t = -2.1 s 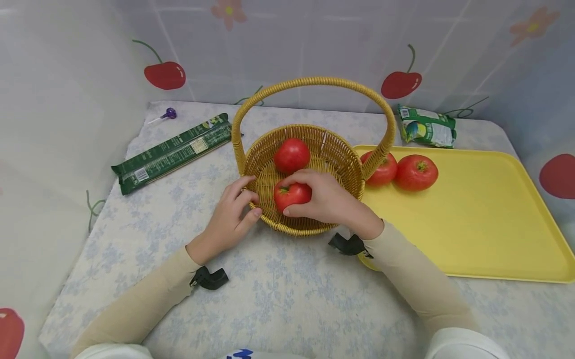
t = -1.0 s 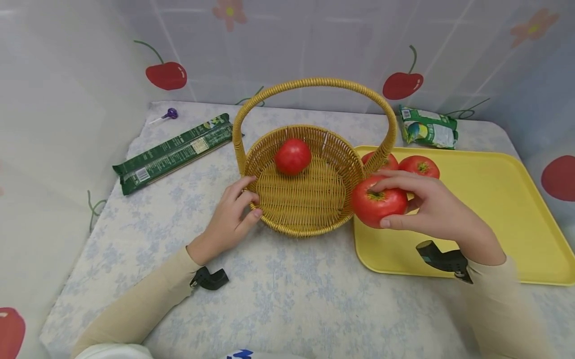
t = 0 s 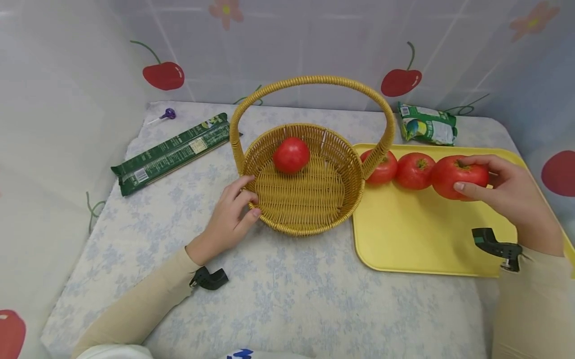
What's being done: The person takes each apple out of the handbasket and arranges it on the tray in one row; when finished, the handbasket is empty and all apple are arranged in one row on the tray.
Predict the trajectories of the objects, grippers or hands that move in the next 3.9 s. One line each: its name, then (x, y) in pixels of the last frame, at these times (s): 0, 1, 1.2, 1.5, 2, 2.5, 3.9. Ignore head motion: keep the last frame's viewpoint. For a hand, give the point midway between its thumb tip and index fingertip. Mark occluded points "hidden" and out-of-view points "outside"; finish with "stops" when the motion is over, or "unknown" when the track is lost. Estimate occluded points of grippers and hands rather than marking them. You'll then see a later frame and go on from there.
right hand: (459, 171) (458, 168) (456, 166) (455, 167) (455, 171) (456, 171) (433, 175)

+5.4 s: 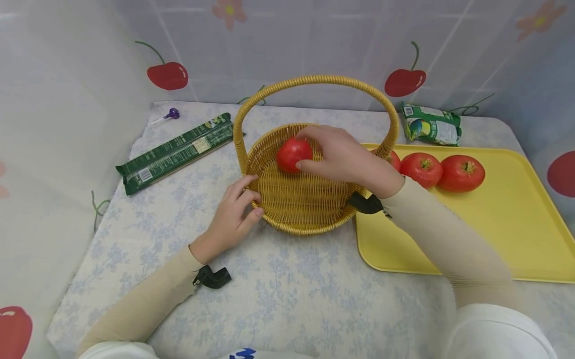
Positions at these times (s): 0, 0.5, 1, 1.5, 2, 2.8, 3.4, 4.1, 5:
red apple: (294, 156) (291, 156) (290, 159) (291, 158) (291, 158) (291, 159) (295, 162) (323, 183) (373, 203)
right hand: (300, 153) (284, 147) (286, 153) (287, 160) (288, 163) (288, 163) (290, 165) (317, 186) (369, 213)

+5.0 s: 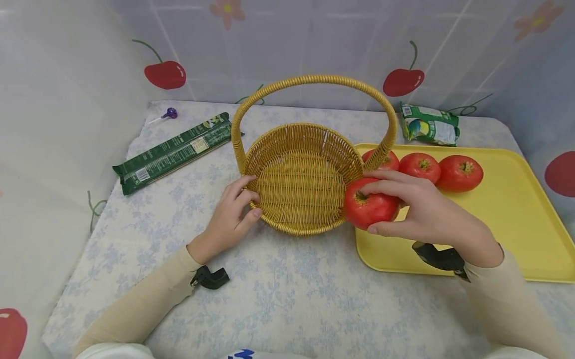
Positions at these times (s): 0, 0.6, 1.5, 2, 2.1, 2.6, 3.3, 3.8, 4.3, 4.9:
red apple: (371, 203) (436, 188) (510, 157) (514, 164) (513, 165) (508, 173) (504, 175) stops
right hand: (367, 213) (433, 192) (514, 147) (518, 155) (516, 155) (509, 162) (508, 164) (505, 170) stops

